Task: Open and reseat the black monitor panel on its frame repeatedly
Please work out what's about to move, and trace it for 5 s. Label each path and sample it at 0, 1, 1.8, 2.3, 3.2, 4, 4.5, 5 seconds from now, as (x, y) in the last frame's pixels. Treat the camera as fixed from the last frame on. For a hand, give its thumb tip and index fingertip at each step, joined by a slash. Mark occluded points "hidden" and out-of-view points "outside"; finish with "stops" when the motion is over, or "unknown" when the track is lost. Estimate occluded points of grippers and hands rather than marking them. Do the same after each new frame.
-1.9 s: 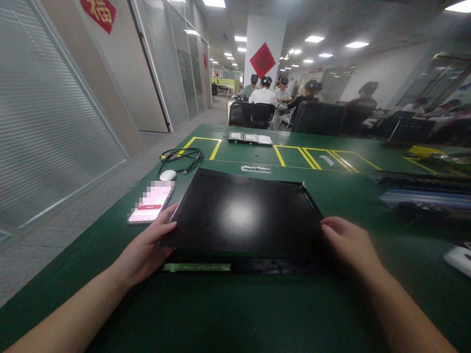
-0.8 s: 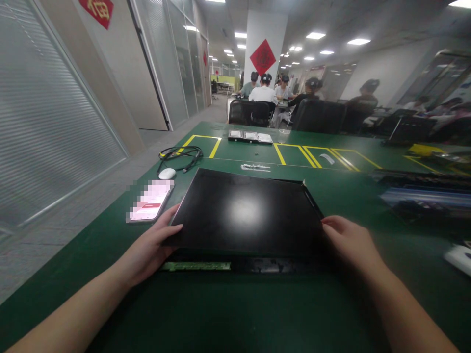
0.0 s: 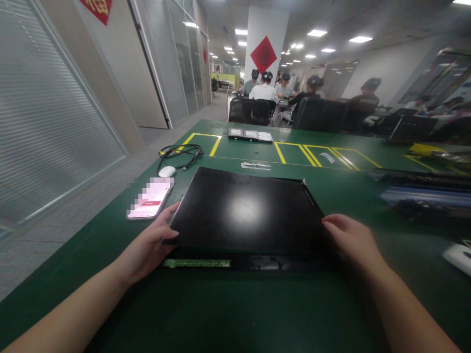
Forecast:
left hand: (182, 231)/(186, 204) (180, 228)/(185, 204) (183, 224)/(186, 203) (183, 223)/(186, 203) (184, 223)/(186, 203) (185, 223)/(187, 203) (184, 220)/(187, 201) (184, 220)/(186, 204)

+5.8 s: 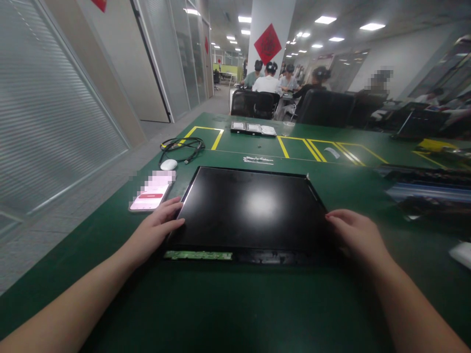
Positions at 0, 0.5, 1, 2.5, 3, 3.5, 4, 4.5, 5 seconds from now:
left hand: (184, 218)/(188, 205) (186, 219)/(189, 207) (188, 220)/(190, 207) (179, 245)/(189, 226) (178, 246)/(191, 230) (181, 221)/(183, 212) (186, 227)/(186, 213) (182, 226)/(188, 209) (181, 228)/(186, 210)

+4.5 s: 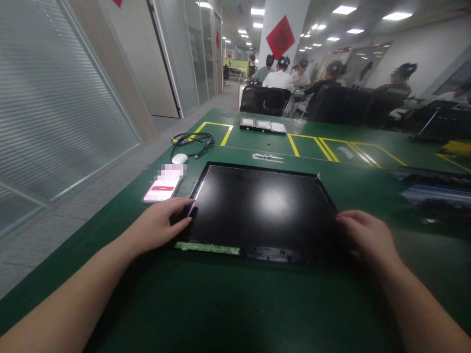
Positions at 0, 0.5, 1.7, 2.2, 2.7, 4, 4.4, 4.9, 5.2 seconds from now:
left hand: (192, 219)/(198, 202) (191, 221)/(195, 204) (188, 236)/(201, 216) (188, 234)/(201, 217) (192, 212)/(195, 203) stops
right hand: (338, 218)/(337, 218) (339, 221)/(337, 221) (345, 233)/(332, 219) (344, 233)/(332, 219) stops

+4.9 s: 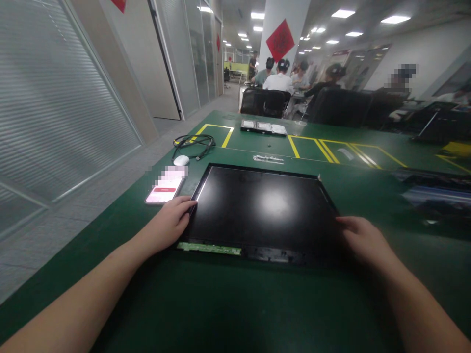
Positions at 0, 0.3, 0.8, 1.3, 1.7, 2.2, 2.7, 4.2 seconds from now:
left hand: (190, 213)/(200, 204) (191, 213)/(199, 204) (191, 213)/(199, 204) (191, 213)/(198, 203) (191, 213)/(199, 203) (192, 213)/(197, 203) (191, 213)/(197, 204) (186, 202)/(194, 194)
right hand: (346, 232)/(334, 220) (344, 231)/(334, 220) (336, 251)/(334, 219) (337, 251)/(332, 215) (337, 251)/(332, 213) (337, 252)/(330, 215) (341, 251)/(330, 216) (339, 226)/(329, 217)

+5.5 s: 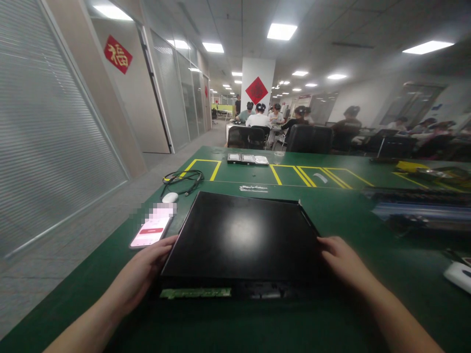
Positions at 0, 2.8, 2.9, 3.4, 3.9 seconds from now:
black monitor panel: (246, 236) (355, 222) (354, 222) (349, 219) (352, 218)
left hand: (178, 243)/(185, 237) (187, 271)/(196, 247) (187, 271)/(197, 247) (188, 271)/(198, 250) (189, 273)/(199, 252)
right hand: (326, 249)/(316, 240) (381, 239)/(386, 237) (380, 239)/(385, 236) (353, 239)/(357, 235) (351, 240)/(354, 235)

